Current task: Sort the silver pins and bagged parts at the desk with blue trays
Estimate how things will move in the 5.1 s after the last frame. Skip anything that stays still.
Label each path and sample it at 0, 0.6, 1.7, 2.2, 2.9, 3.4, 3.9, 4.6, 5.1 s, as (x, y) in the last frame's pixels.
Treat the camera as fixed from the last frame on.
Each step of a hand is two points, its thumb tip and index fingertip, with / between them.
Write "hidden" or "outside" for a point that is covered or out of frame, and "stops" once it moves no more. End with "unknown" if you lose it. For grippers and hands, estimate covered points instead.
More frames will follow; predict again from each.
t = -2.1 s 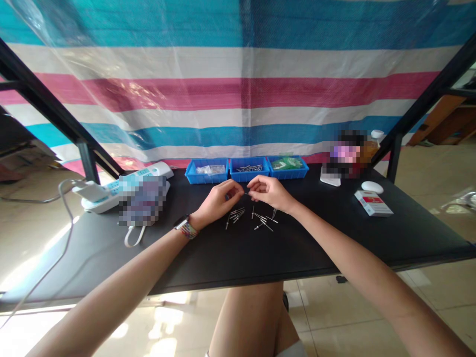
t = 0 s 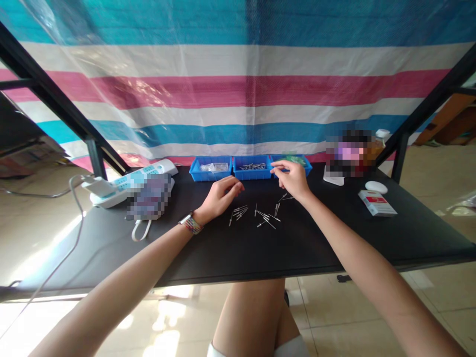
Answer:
silver pin: (283, 197) (278, 194) (250, 188) (250, 188) hidden hidden hidden hidden hidden
silver pin: (256, 209) (256, 209) (256, 209) (256, 209) (256, 209) (254, 209) (252, 206) (250, 191) (249, 187)
left hand: (242, 184)/(242, 193) (243, 186)/(242, 195) (246, 187)/(243, 193) (246, 189)/(244, 189) (241, 183)/(241, 192) (241, 184)/(241, 193) (241, 184)/(241, 194) (248, 193)/(247, 194) (245, 187)/(242, 195)
right hand: (273, 169)/(270, 166) (284, 195)/(284, 194) (251, 189)/(256, 188) (251, 186)/(255, 190) (262, 170)/(261, 164) (253, 218)/(253, 213) (261, 207)/(255, 205) (253, 194)/(252, 191) (251, 188)/(255, 188)

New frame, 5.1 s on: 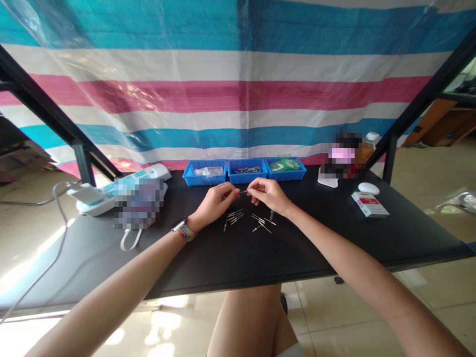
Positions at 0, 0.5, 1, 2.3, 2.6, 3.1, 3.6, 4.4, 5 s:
silver pin: hidden hidden hidden (231, 216) (237, 212) (243, 189) (242, 187) (241, 189) (246, 180)
right hand: (245, 192)/(250, 192) (246, 190)/(250, 189) (246, 187)/(249, 190) (234, 215)/(227, 218) (240, 209)/(234, 213) (246, 186)/(248, 186) (245, 189)/(250, 189) (246, 191)/(250, 189) (250, 180)/(254, 180)

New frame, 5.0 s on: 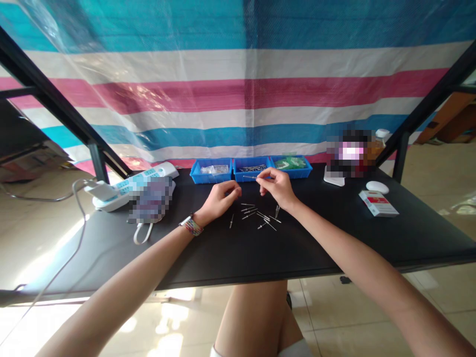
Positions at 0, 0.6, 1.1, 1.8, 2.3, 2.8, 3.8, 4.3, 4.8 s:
silver pin: (248, 204) (249, 204) (248, 192) (248, 188) (247, 184) (247, 188) hidden hidden hidden
silver pin: (248, 209) (248, 209) (248, 209) (248, 209) (248, 209) (248, 209) (247, 196) (244, 193) (247, 186)
left hand: (241, 190)/(239, 198) (243, 205)/(246, 204) (247, 191)/(245, 189) (248, 190)/(246, 193) (244, 186)/(239, 191) (245, 185)/(239, 195) (243, 200)/(244, 199) (244, 193)/(242, 190) (246, 185)/(237, 189)
right hand: (256, 178)/(259, 178) (256, 193)/(250, 193) (248, 196)/(253, 194) (251, 191)/(250, 193) (252, 187)/(252, 188) (251, 192)/(254, 190) (259, 186)/(254, 186) (244, 201)/(247, 196) (250, 190)/(251, 191)

